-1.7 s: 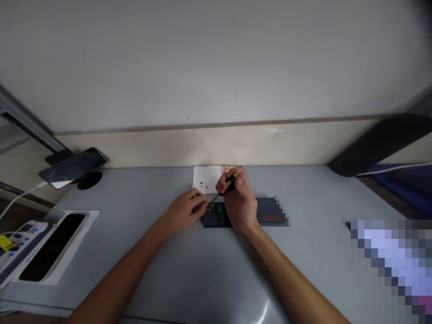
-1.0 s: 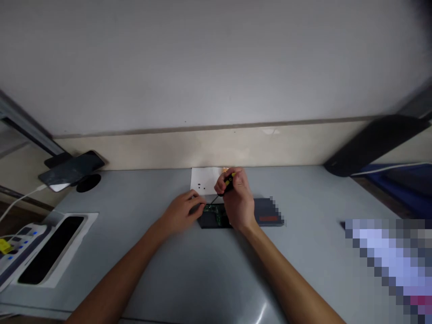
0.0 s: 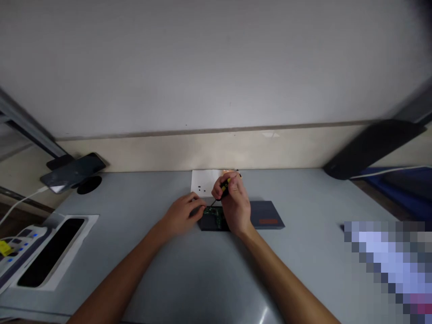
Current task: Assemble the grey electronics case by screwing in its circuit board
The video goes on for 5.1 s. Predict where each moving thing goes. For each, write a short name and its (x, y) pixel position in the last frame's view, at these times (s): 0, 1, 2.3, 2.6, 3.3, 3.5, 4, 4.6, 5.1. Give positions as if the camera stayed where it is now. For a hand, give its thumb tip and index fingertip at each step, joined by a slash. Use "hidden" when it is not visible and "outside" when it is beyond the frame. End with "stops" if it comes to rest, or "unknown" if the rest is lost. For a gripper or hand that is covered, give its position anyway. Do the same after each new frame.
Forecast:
black and yellow screwdriver: (223, 190) (221, 190) (222, 190) (223, 191) (224, 190) (225, 189) (223, 190) (223, 189) (233, 185)
right hand: (232, 178)/(225, 184) (229, 179)/(223, 185) (232, 179)/(225, 185) (234, 177)/(228, 184) (235, 177)/(229, 184) (236, 176)/(228, 182) (234, 178)/(227, 185) (233, 178)/(226, 185) (248, 170)/(238, 178)

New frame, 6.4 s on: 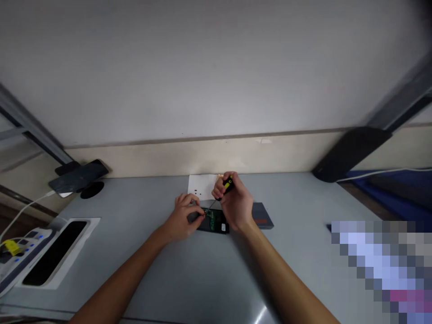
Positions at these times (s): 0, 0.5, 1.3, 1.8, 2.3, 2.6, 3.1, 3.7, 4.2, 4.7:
black and yellow screwdriver: (225, 188) (228, 188) (217, 193) (218, 193) (228, 188) (236, 186) (239, 185) (234, 188) (228, 189) (243, 184)
green and black circuit board: (215, 221) (215, 221) (215, 221) (215, 221) (221, 225) (217, 223) (217, 223) (206, 202) (229, 275) (228, 260)
left hand: (202, 217)/(204, 218) (202, 215)/(206, 217) (195, 216)/(207, 210) (201, 218)/(208, 214) (212, 227)/(219, 213) (205, 219)/(213, 214) (222, 237)/(225, 211) (208, 210)/(203, 192) (234, 296)/(236, 267) (217, 224)/(219, 217)
right hand: (234, 172)/(228, 182) (238, 171)/(231, 181) (219, 179)/(216, 189) (222, 177)/(219, 187) (232, 171)/(228, 181) (241, 169)/(238, 178) (249, 166)/(245, 177) (236, 171)/(234, 180) (232, 173)/(229, 182) (250, 167)/(246, 176)

